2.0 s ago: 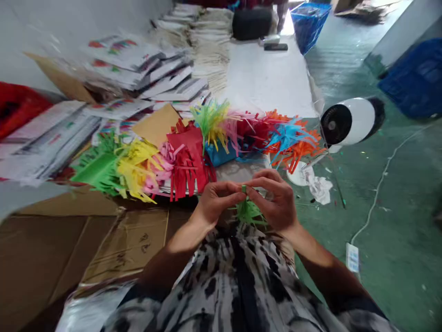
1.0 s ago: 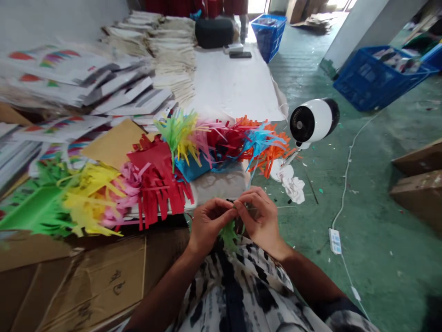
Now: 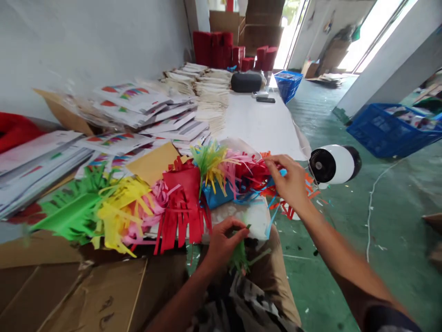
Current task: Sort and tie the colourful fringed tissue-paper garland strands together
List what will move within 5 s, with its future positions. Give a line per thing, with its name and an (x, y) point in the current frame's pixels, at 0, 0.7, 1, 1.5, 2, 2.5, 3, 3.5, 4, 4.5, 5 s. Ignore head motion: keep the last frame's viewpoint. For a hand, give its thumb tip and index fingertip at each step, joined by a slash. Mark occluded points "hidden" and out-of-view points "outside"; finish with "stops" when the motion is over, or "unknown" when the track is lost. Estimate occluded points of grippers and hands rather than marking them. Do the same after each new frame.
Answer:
green tissue-paper tassel: (240, 255) (239, 247) (239, 249) (240, 250) (243, 243) (260, 254) (269, 287) (253, 265) (252, 269) (254, 268) (250, 265)
left hand: (249, 229)/(245, 231) (249, 232)/(246, 235) (247, 232)/(246, 233) (248, 230)/(243, 230) (248, 226)/(241, 224) (265, 236)/(255, 235) (280, 259)/(272, 256) (273, 262)/(272, 262) (275, 265)/(275, 265) (275, 264)/(273, 265) (270, 262)/(270, 264)
right hand: (267, 162)/(262, 162) (237, 153)/(239, 149) (236, 152)/(239, 147) (244, 141)/(242, 141) (259, 216)/(257, 219) (270, 230)/(262, 224) (296, 256)/(287, 246) (284, 262)/(284, 258) (286, 265)/(282, 267) (280, 259)/(278, 246) (276, 261)/(274, 254)

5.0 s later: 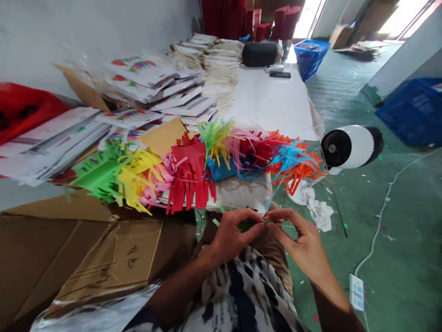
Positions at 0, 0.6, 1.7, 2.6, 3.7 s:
green tissue-paper tassel: (247, 226) (242, 234) (218, 249) (181, 263) hidden
left hand: (265, 224)/(265, 226) (257, 228)/(258, 238) (158, 203)/(212, 181) (206, 234)/(207, 231) (161, 172)/(163, 167)
right hand: (271, 224)/(269, 219) (268, 218)/(270, 222) (243, 233)/(241, 237) (209, 236)/(207, 239) (238, 248)/(232, 241)

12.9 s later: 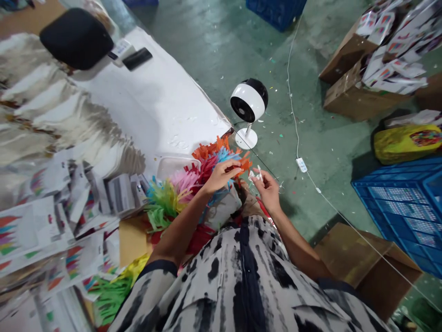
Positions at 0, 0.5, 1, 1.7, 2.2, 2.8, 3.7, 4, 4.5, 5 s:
white string: (258, 174) (250, 178) (244, 177) (247, 193) (251, 190) (250, 196) (253, 193) (253, 192) (252, 188) hidden
orange tissue-paper tassel: (242, 166) (237, 192) (233, 194) (240, 199) (239, 198) (240, 206) (244, 211) (244, 211) (240, 209) (243, 195)
light blue tissue-paper tassel: (227, 162) (227, 162) (227, 162) (227, 162) (227, 162) (227, 162) (227, 162) (226, 161) (214, 159) (239, 186)
left hand: (240, 169)/(241, 168) (243, 184)/(243, 183) (237, 182)/(235, 187) (244, 184)/(242, 188) (242, 184)/(242, 188) (250, 201)/(245, 200) (234, 184)/(233, 187) (227, 170)/(227, 171) (205, 155)/(206, 155) (244, 181)/(243, 178)
right hand: (254, 178)/(253, 172) (245, 180)/(243, 183) (244, 179)/(241, 184) (252, 199)/(245, 194) (257, 196)/(252, 193) (250, 198)/(248, 198) (258, 194)/(258, 199) (257, 194)/(257, 199) (257, 189)/(256, 194) (257, 179)/(256, 183)

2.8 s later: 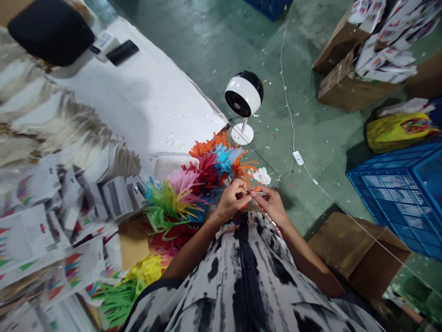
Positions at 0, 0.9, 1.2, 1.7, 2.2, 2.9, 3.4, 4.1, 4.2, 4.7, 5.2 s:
orange tissue-paper tassel: (242, 202) (246, 207) (246, 207) (242, 206) (245, 191) hidden hidden hidden hidden hidden hidden
light blue tissue-paper tassel: (226, 159) (226, 159) (225, 158) (213, 156) (240, 182) (242, 190) (240, 196) (241, 186) (241, 187) (241, 192) (239, 193)
left hand: (252, 197)/(247, 196) (234, 180)/(233, 184) (227, 167)/(226, 168) (205, 152)/(204, 152) (246, 177)/(245, 175) (248, 182)/(245, 183) (242, 176)/(242, 179) (247, 181)/(243, 170) (247, 181)/(244, 171) (249, 182)/(245, 180) (245, 179)/(242, 181)
right hand: (251, 193)/(250, 194) (259, 189)/(259, 194) (258, 190)/(258, 195) (258, 185)/(257, 189) (259, 175)/(258, 178) (252, 180)/(248, 179) (252, 178)/(248, 181) (253, 178)/(250, 182) (253, 178)/(251, 182) (253, 180)/(252, 185) (251, 184)/(248, 185)

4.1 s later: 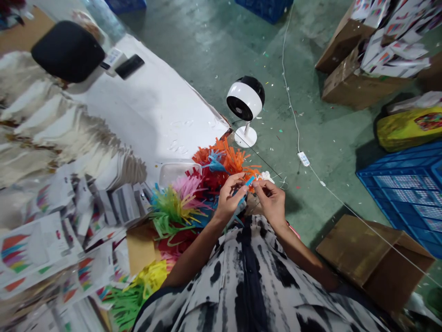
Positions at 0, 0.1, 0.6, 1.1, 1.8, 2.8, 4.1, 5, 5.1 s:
orange tissue-paper tassel: hidden hidden hidden hidden hidden hidden (248, 185) (240, 191) (242, 191)
light blue tissue-paper tassel: (244, 192) (244, 192) (243, 198) (241, 199) (242, 200) (241, 200) hidden (226, 198) (226, 197)
left hand: (249, 187)/(244, 176) (249, 187)/(246, 177) (250, 188)/(247, 185) (246, 185)/(244, 187) (245, 184)/(243, 187) (244, 184)/(243, 189) (249, 198)/(255, 199) (215, 186)/(218, 188) (211, 184)/(214, 186)
right hand: (254, 184)/(251, 188) (255, 184)/(252, 188) (254, 186)/(254, 191) (252, 190)/(249, 191) (256, 193)/(251, 190) (253, 191)/(253, 196) (260, 194)/(258, 192) (248, 192)/(247, 193) (249, 192)/(249, 194)

